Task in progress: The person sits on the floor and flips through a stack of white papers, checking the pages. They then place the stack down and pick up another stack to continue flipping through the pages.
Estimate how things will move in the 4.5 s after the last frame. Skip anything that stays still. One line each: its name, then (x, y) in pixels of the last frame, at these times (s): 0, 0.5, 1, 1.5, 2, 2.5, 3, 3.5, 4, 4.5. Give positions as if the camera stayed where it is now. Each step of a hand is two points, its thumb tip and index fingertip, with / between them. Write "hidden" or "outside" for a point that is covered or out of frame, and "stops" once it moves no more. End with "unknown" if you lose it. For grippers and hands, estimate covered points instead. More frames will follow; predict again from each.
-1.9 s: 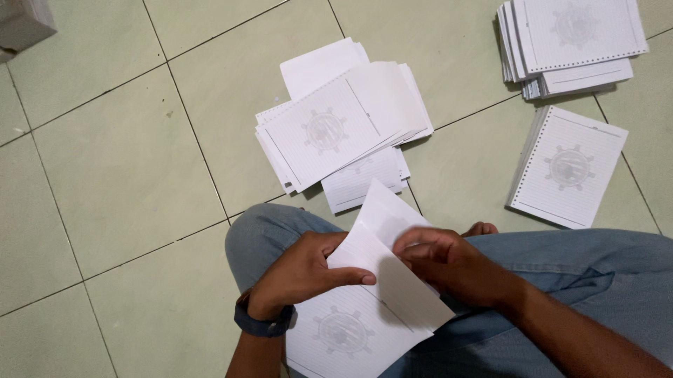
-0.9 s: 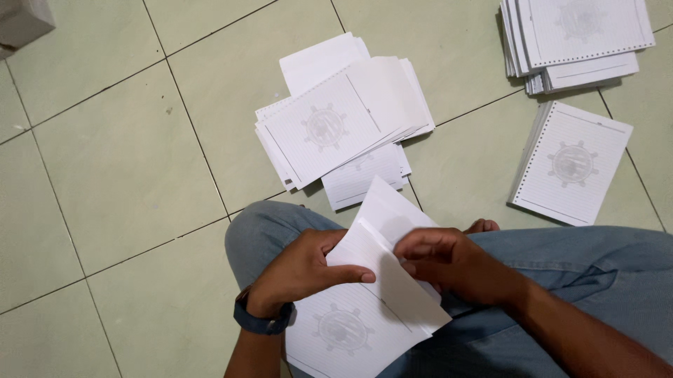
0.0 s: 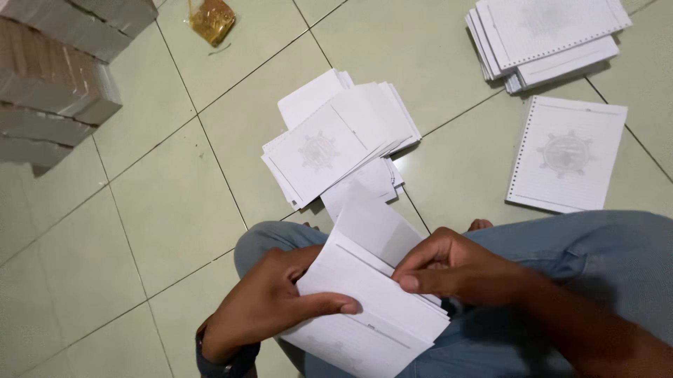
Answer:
stack of white lined papers: (363, 296) (370, 296) (364, 272) (353, 263) (351, 263) (348, 263) (345, 258) stops
left hand: (359, 312)/(344, 294) (364, 308)/(349, 283) (360, 285)/(349, 261) (350, 259)/(337, 246) (348, 257)/(338, 241) (345, 258)/(335, 241) (343, 248)/(331, 237) (342, 248)/(337, 232) stops
right hand: (402, 290)/(398, 300) (415, 292)/(403, 278) (413, 270)/(399, 272) (407, 256)/(398, 256) (405, 261)/(401, 242) (402, 252)/(393, 256) (402, 259)/(399, 250) (401, 252)/(395, 250) (404, 262)/(401, 250) (401, 255)/(394, 249)

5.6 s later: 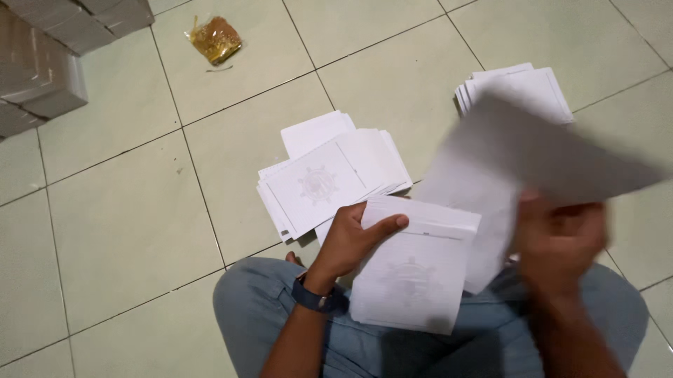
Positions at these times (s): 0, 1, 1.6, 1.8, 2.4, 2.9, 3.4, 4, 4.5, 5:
stack of white lined papers: (413, 267) (374, 252) (603, 186) (662, 184) (613, 207) (548, 215) (554, 214) (556, 215) (639, 217) (497, 180)
thin bunch of white printed sheets: (515, 168) (332, 189) (344, 192) stops
left hand: (406, 222)/(370, 235) (351, 233)/(356, 236) (565, 195)/(558, 154) (614, 184)/(615, 162) (589, 222)/(577, 196) (528, 230)/(510, 205) (544, 219)/(518, 202) (555, 210)/(528, 198) (615, 219)/(618, 199) (490, 201)/(467, 177)
right hand: (535, 195)/(556, 199) (334, 161)/(348, 133) (598, 215)/(607, 193) (635, 209)/outside (585, 234)/(613, 229) (551, 243)/(584, 231) (548, 245)/(580, 236) (543, 246)/(577, 238) (613, 248)/(637, 225) (514, 194)/(512, 170)

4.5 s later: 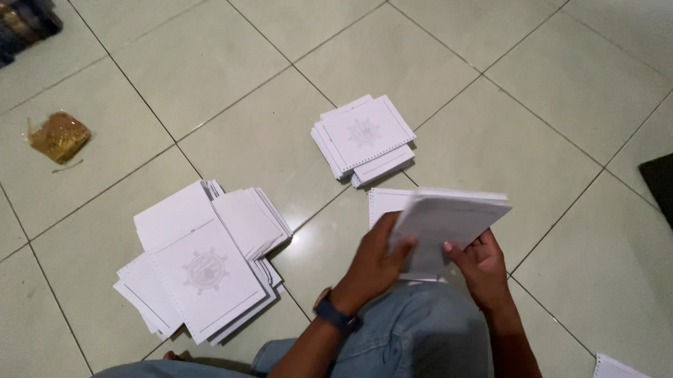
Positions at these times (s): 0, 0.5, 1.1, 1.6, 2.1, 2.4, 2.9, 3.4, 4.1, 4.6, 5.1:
stack of white lined papers: (444, 226) (332, 222) (329, 218) (334, 224) (334, 224) (334, 225) (333, 225) (339, 222) (459, 352) (497, 362) (498, 361)
left hand: (412, 240)/(413, 220) (328, 245)/(305, 227) (330, 244)/(311, 233) (329, 246)/(313, 233) (330, 247)/(314, 234) (331, 247)/(314, 233) (328, 246)/(313, 234) (314, 243)/(312, 235) outside/(411, 346) unknown
right hand: (445, 256)/(458, 227) (350, 231)/(344, 207) (361, 221)/(349, 190) (347, 208)/(339, 206) (350, 209)/(339, 210) (353, 214)/(341, 209) (344, 225)/(340, 207) (348, 228)/(350, 213) (491, 331)/(484, 318) (518, 374)/outside (507, 365)/(520, 371)

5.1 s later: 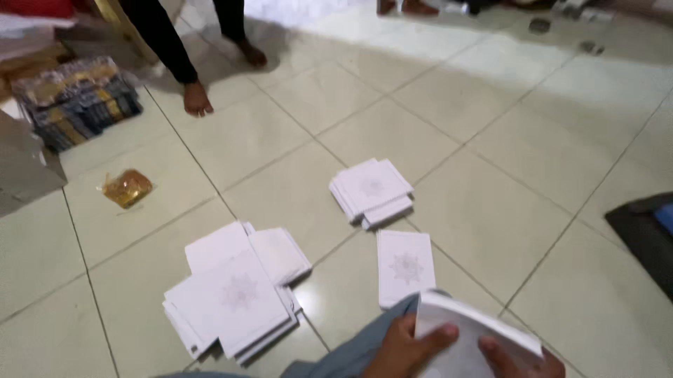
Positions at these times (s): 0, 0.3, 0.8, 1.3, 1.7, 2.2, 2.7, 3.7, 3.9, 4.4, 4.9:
stack of white lined papers: (473, 338) (460, 361) (459, 362) (461, 365) (461, 365) (457, 357) (447, 355) (457, 332) (469, 345) (522, 338) (475, 305)
left hand: (455, 337)/(453, 334) (452, 333)/(446, 327) (456, 329)/(439, 334) (460, 343)/(453, 323) (453, 335)/(449, 322) (444, 318)/(436, 309) (442, 309)/(436, 294) (439, 323)/(428, 330) (442, 334)/(437, 323) (437, 340)/(446, 335) (452, 335)/(445, 314)
right hand: (483, 345)/(496, 357) (478, 342)/(483, 331) (488, 332)/(483, 334) (482, 319)/(465, 308) (482, 316)/(464, 316) (475, 334)/(475, 324) (472, 331)/(471, 322) (480, 337)/(476, 323) (482, 331)/(479, 309) unknown

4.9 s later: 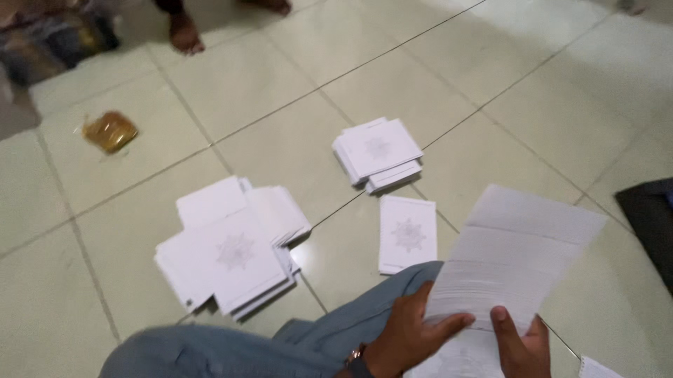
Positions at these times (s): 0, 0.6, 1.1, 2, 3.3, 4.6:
stack of white lined papers: (489, 289) (478, 334) (464, 284) (479, 276) (444, 302) (450, 289)
left hand: (469, 323)/(459, 298) (451, 330)/(449, 316) (451, 303)/(444, 288) (459, 324)/(453, 301) (445, 312)/(434, 293) (443, 310)/(434, 287)
right hand: (500, 318)/(512, 305) (500, 314)/(487, 315) (472, 297)/(478, 283) (538, 273)/(505, 267) (470, 315)/(472, 297) (470, 320)/(478, 311)

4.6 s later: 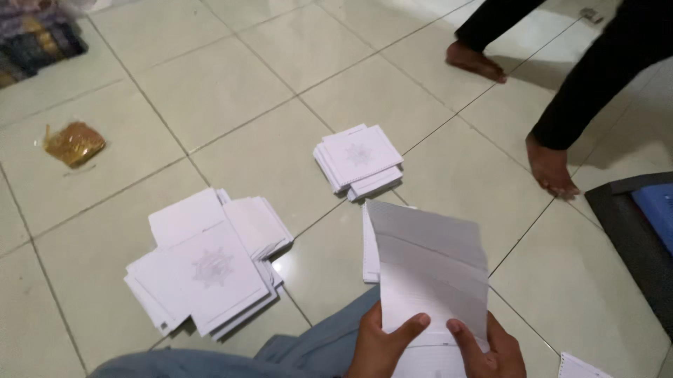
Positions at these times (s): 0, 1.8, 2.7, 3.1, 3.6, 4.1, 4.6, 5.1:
stack of white lined papers: (433, 294) (459, 284) outside (303, 300) (290, 247) (258, 340) (231, 376) (228, 369)
left hand: (428, 319)/(418, 294) (424, 377)/(417, 326) outside (288, 346)/(280, 292) (251, 309)/(255, 263) outside/(190, 376) outside outside
right hand: (455, 325)/(462, 314) (462, 331)/(474, 311) outside/(388, 354) (319, 296)/(323, 288) (313, 288)/(322, 266) (328, 291)/(316, 264) (269, 313)/(249, 324) (270, 303)/(257, 320)

